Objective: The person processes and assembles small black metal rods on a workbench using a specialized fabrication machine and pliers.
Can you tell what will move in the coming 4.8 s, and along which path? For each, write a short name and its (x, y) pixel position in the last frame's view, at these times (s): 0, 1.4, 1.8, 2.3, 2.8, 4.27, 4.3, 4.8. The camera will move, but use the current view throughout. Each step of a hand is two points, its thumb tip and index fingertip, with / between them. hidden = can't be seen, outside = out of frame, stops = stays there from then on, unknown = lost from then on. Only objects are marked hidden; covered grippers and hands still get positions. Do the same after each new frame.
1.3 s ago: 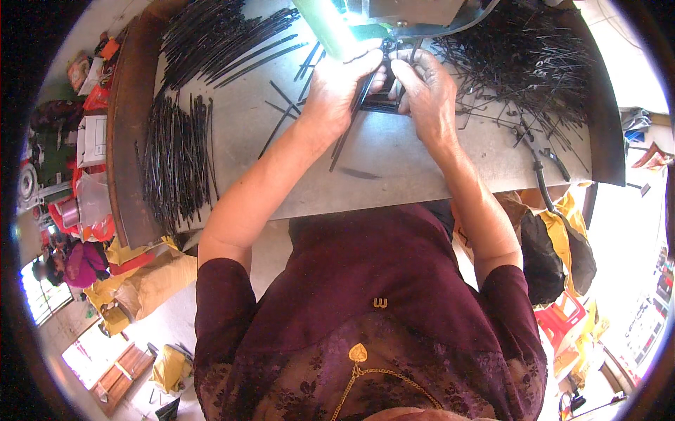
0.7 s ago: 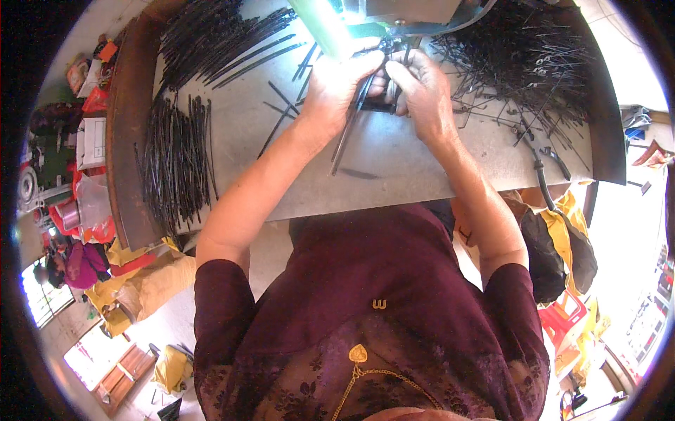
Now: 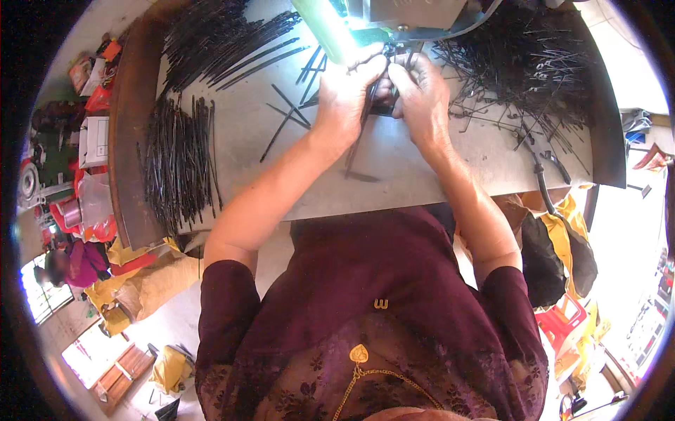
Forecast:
black folding metal rib assembly: (366, 108) (381, 116) (374, 118) (381, 114) (382, 100) (379, 47) stops
left hand: (381, 60)/(386, 54) (381, 93)/(383, 84) (378, 101)/(378, 84) (381, 100)/(379, 86) (371, 119)/(379, 95) (356, 51)/(353, 42) (357, 51)/(354, 43) (349, 46)/(349, 39)
right hand: (395, 66)/(391, 69) (384, 72)/(381, 71) (381, 76)/(383, 68) (384, 73)/(386, 74) (389, 87)/(387, 85) (442, 58)/(426, 56) (442, 58)/(427, 56) (435, 61)/(421, 58)

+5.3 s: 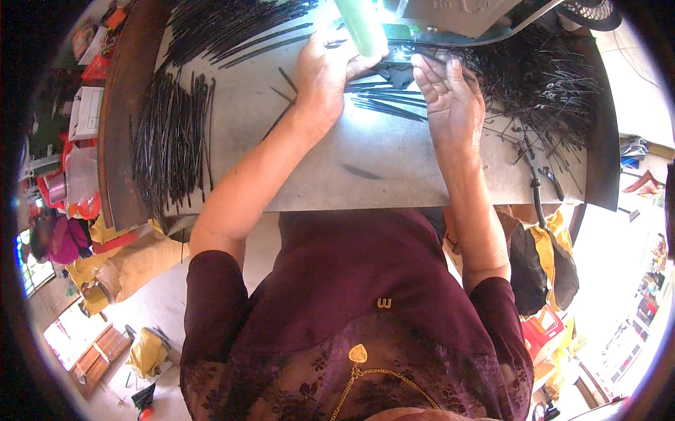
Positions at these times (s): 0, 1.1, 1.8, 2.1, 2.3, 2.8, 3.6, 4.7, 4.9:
black folding metal rib assembly: (397, 43) (419, 47) stops
left hand: (364, 41)/(362, 28) (380, 45)/(381, 34) (379, 51)/(383, 44) (375, 47)/(374, 40) (380, 55)/(379, 47) (385, 49)/(384, 46) (378, 50)/(377, 42) (385, 47)/(387, 45) (384, 51)/(382, 47)

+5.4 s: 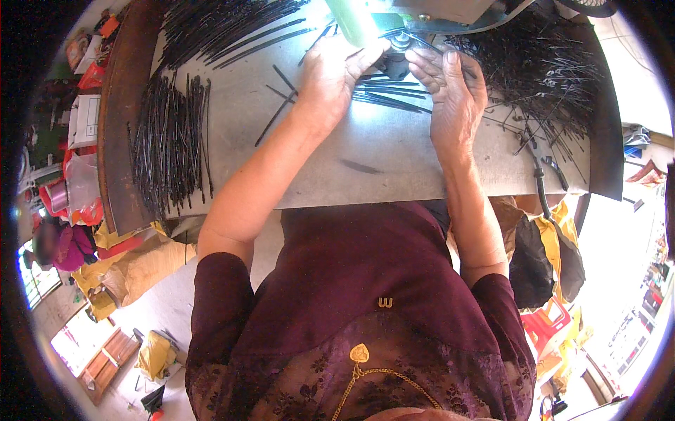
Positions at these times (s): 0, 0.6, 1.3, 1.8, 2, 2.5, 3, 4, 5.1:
black folding metal rib assembly: (415, 40) (415, 41) (416, 42) (416, 41) (415, 38) (408, 35) (376, 29) (352, 108) (365, 97)
long thin black wire rod: hidden hidden hidden hidden hidden hidden hidden (476, 83) (412, 121)
left hand: (376, 41)/(380, 38) (366, 37)/(376, 33) (376, 54)/(382, 44) (373, 37)/(373, 27) (372, 38)/(370, 26) (363, 34)/(367, 32) (352, 29)/(337, 14) (366, 49)/(367, 46) (392, 40)/(397, 36)
right hand: (456, 55)/(445, 50) (456, 56)/(441, 52) (458, 56)/(441, 52) (461, 53)/(441, 48) (456, 53)/(437, 50) (458, 43)/(440, 42) (456, 36)/(440, 30) (475, 123)/(472, 103) (410, 45)/(403, 51)

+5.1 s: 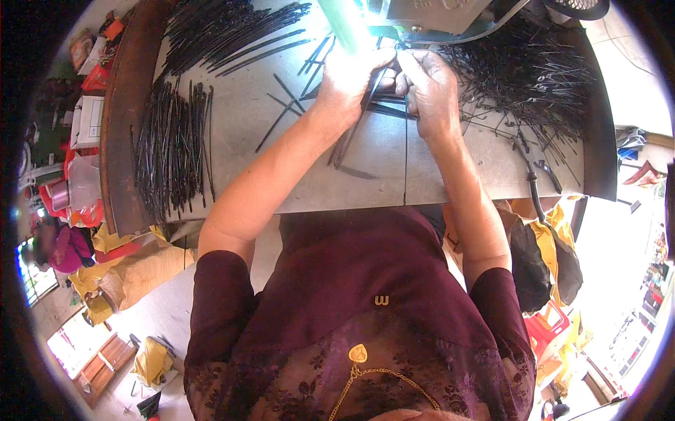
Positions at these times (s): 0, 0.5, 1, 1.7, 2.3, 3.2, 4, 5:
black folding metal rib assembly: (362, 105) (364, 108) (366, 109) (379, 122) (388, 122) (391, 113) stops
long thin black wire rod: (406, 128) (408, 128) (406, 129) (420, 136) (433, 134) (427, 125) stops
left hand: (387, 51)/(392, 47) (387, 49)/(392, 45) (391, 55)/(387, 48) (393, 69)/(394, 68) (402, 70)/(401, 65) (398, 61)/(392, 54) stops
right hand: (404, 55)/(397, 61) (404, 51)/(398, 57) (404, 55)/(398, 61) (408, 67)/(399, 75) (415, 67)/(406, 72) (410, 61)/(401, 63) (409, 57)/(402, 66) (409, 59)/(399, 60)

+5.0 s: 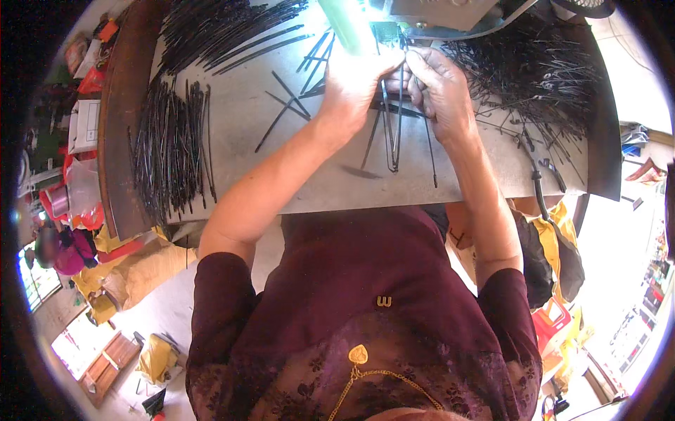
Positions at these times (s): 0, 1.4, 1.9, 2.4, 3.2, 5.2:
black folding metal rib assembly: (392, 108) (393, 108) (393, 103) (396, 110) (342, 86) hidden
left hand: (399, 57)/(395, 52) (397, 63)/(400, 64) (398, 58)/(398, 56) (399, 56)/(393, 53) (320, 66)/(317, 63) (360, 83)/(364, 78)
right hand: (413, 55)/(402, 55) (413, 63)/(402, 65) (414, 58)/(403, 61) (414, 57)/(404, 61) (382, 95)/(372, 96) (449, 146)/(450, 139)

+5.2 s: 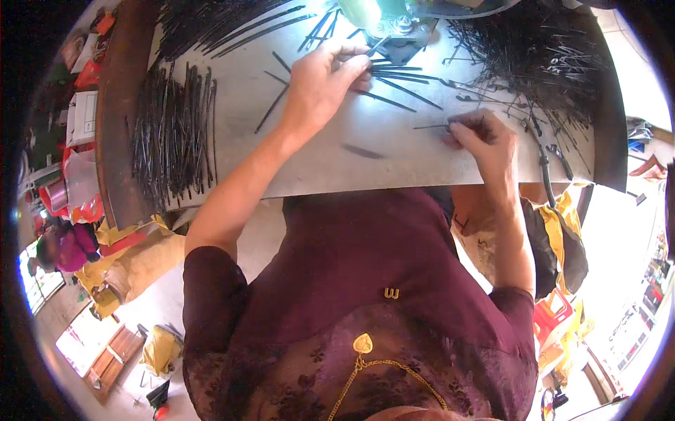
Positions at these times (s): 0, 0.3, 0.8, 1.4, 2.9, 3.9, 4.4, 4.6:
black folding metal rib assembly: (369, 53) (356, 34) (365, 37) (367, 36) (369, 37) stops
short black hooked wire: (439, 126) (442, 96) (409, 52) (416, 38) stops
left hand: (363, 61)/(367, 57) (377, 28)/(381, 23) (385, 29)/(390, 21) (383, 33)/(390, 22) (383, 29)/(389, 19) (388, 33)/(394, 23) (387, 33)/(390, 31) (387, 32)/(390, 30)
right hand: (455, 127)/(456, 121) (444, 106)/(442, 102) (416, 64)/(415, 50) (420, 55)/(422, 40) (419, 58)/(419, 41) stops

